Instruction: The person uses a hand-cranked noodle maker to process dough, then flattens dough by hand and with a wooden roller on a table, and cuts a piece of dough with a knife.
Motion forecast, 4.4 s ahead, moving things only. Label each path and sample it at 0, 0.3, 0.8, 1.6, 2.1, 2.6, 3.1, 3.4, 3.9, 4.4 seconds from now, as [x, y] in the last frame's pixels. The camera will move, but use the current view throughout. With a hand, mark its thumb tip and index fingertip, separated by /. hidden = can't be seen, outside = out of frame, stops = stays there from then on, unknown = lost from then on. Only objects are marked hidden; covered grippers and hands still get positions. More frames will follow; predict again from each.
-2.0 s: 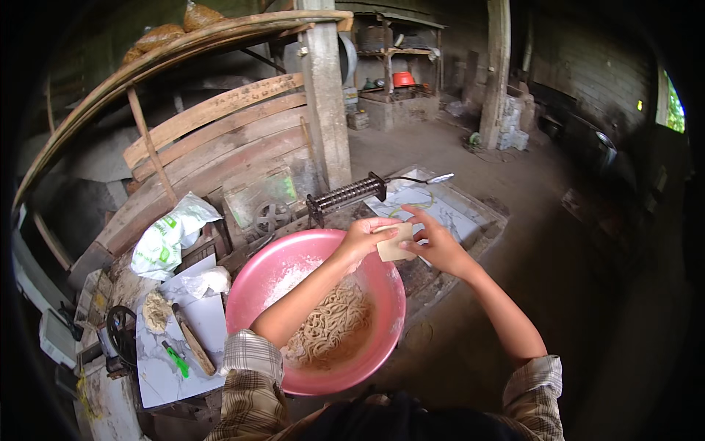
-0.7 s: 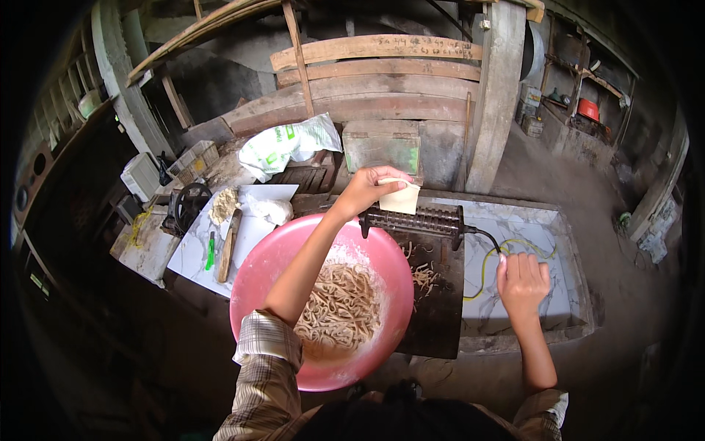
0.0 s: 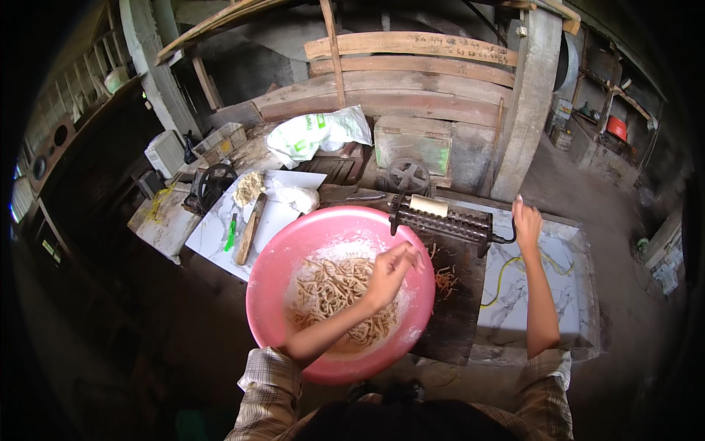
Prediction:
pale dough sheet / noodle strands: [428, 206] [428, 206] [428, 206] [423, 232] [427, 242] [382, 270] [332, 259] [323, 260] [335, 253] hidden
metal crank handle of noodle cutter: [514, 234] [505, 263] [534, 264] [507, 267] [548, 222] [541, 210] stops
left hand: [411, 251]/[418, 260] [410, 231]/[422, 227] [407, 215]/[418, 210] [409, 215]/[420, 209] [415, 226]/[427, 223] [378, 251]/[393, 258] [331, 263]/[334, 255] [320, 248]/[318, 254] [337, 243]/[338, 238] [334, 239]/[340, 229]
right hand: [515, 199]/[517, 215] [507, 266]/[505, 281] [548, 246]/[547, 262] [507, 268]/[505, 285] [568, 192]/[571, 211] [436, 271]/[432, 272] [350, 261]/[351, 259] [348, 254]/[345, 256] [354, 253]/[354, 235] [355, 245]/[354, 236]

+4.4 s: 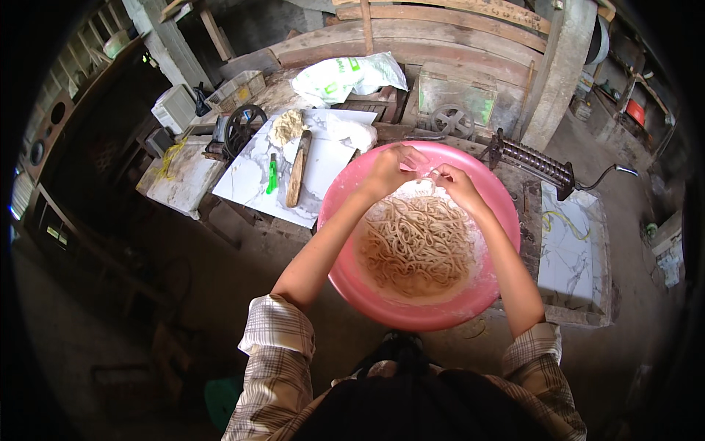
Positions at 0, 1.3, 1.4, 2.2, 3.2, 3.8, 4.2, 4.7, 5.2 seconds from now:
large lump of dough: [286, 127] [286, 127] [286, 127] [286, 127] [304, 144] [290, 138] [274, 132] [280, 137] [276, 126]
left hand: [414, 173]/[421, 163] [274, 396]/[277, 397] [275, 389]/[278, 391] [212, 220]/[219, 221] [299, 123]/[300, 123] [287, 120]/[288, 115] [278, 148]/[284, 116] [283, 156]/[282, 130] [278, 144]/[282, 123]
right hand: [428, 182]/[425, 173] [372, 348]/[377, 349] [370, 347]/[376, 348] [245, 206]/[243, 207] [312, 122]/[326, 129] [295, 120]/[308, 123] [279, 146]/[283, 122] [285, 158]/[283, 138] [286, 137]/[281, 124]

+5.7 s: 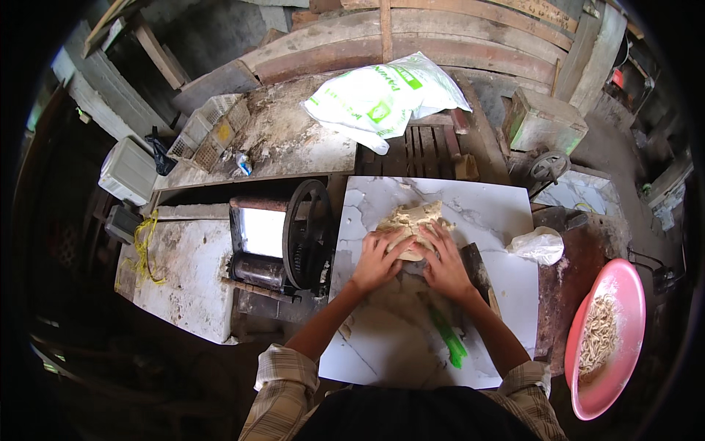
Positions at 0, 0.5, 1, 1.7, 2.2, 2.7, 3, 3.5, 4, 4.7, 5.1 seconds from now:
small piece of dough: hidden hidden hidden [444, 222] [451, 245] [474, 239] [459, 249] [460, 256] [474, 248] [462, 238] [448, 245]
left hand: [398, 255]/[412, 233] [408, 211]/[408, 209] [411, 197]/[410, 202] [432, 215]/[430, 206] [440, 215]/[436, 211] [466, 249]/[465, 227] [447, 250]/[446, 237] [446, 241]/[451, 234] [440, 242]/[440, 229] [440, 244]/[444, 223] [442, 237]/[443, 227]
right hand: [431, 258]/[414, 242] [411, 201]/[420, 211] [436, 188]/[426, 205] [431, 229]/[440, 214] [450, 256]/[462, 244] [474, 248]/[474, 235] [442, 267]/[466, 220] [441, 262]/[459, 244] [476, 242]/[478, 237] [448, 247]/[465, 221] [437, 253]/[452, 232]

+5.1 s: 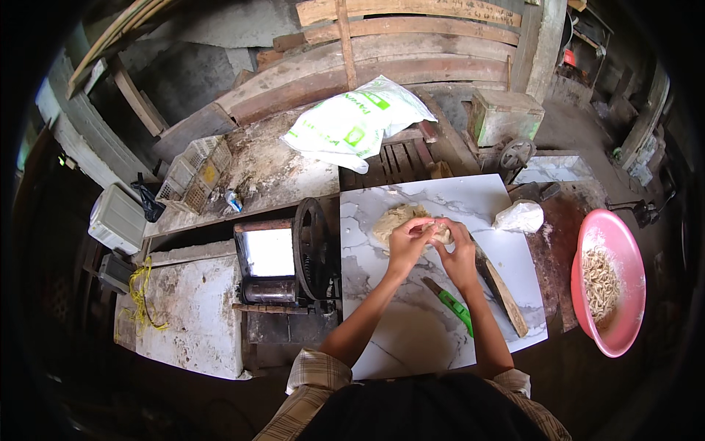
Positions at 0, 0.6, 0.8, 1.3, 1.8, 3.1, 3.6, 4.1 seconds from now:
small piece of dough: [441, 233] [465, 233] [472, 237] [493, 260] [491, 278] [454, 323] [458, 319] [463, 329]
left hand: [434, 227]/[433, 219] [418, 225]/[415, 207] [448, 242]/[435, 214] [441, 241]/[439, 220] [483, 258]/[492, 258] [442, 297]/[454, 303] [433, 303]/[452, 283] [423, 309]/[429, 274]
right hand: [433, 241]/[441, 219] [470, 225]/[465, 220] [478, 226]/[469, 225] [504, 231]/[497, 253] [512, 258]/[507, 229] [471, 297]/[483, 274] [462, 307]/[453, 293] [474, 291]/[464, 313]

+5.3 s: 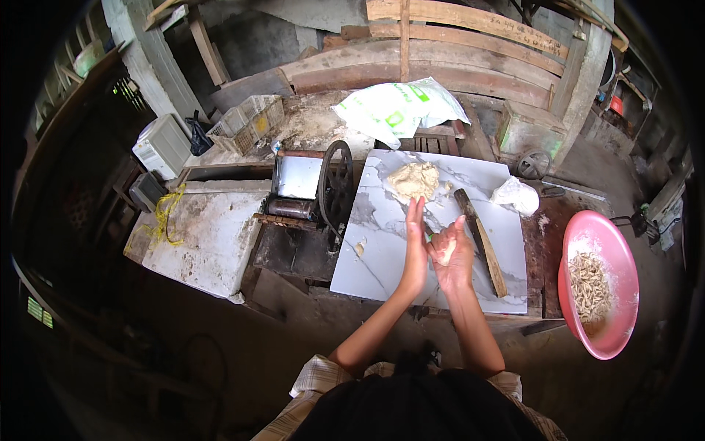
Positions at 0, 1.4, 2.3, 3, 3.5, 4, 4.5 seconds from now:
small piece of dough: [446, 252] [421, 256] [415, 267] [416, 248] stops
green-handled knife: [450, 258] [450, 258] [434, 242] [506, 234] [510, 239] [516, 249] [516, 249]
wooden rolling pin: [483, 243] [483, 243] [483, 243] [483, 243] [483, 243] [473, 227] [440, 247]
left hand: [404, 222]/[407, 199] [410, 260]/[412, 246] [422, 275]/[419, 248] [498, 241]/[504, 231] [497, 239]/[501, 230] [390, 238]/[393, 229] [419, 213]/[397, 190]
right hand: [461, 217]/[448, 234] [414, 258]/[419, 254] [432, 267]/[432, 244] [498, 246]/[507, 240] [499, 247]/[510, 237] [461, 238]/[474, 219] [419, 250]/[428, 238]

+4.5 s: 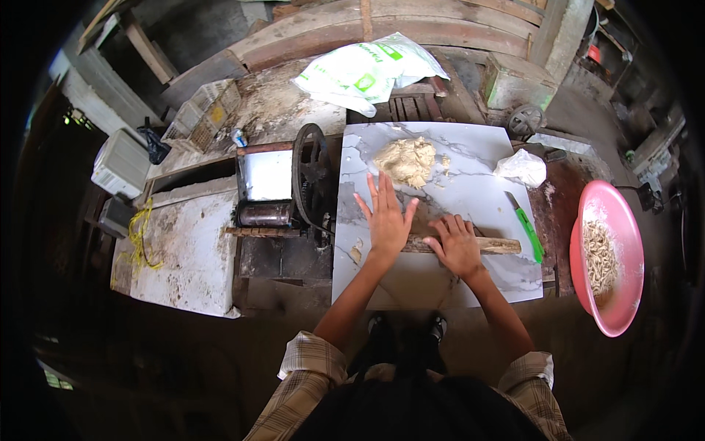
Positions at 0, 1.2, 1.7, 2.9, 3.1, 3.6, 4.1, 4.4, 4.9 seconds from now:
wooden rolling pin: [452, 245] [447, 233] [451, 264] [443, 243] [446, 240] [443, 228] [445, 225] [444, 252] [445, 240]
left hand: [419, 200]/[388, 175] [417, 196]/[393, 171] [422, 245]/[422, 228] [413, 194]/[385, 172] [404, 209]/[380, 186] [400, 188]/[373, 165] [400, 187]/[375, 164] [399, 237]/[384, 218] [395, 235]/[372, 218]
right hand: [424, 241]/[432, 225] [438, 205]/[453, 192] [438, 268]/[446, 241] [438, 217]/[451, 206] [443, 227]/[456, 211] [445, 207]/[457, 193] [441, 197]/[456, 180] [436, 245]/[450, 221] [432, 232]/[441, 209]

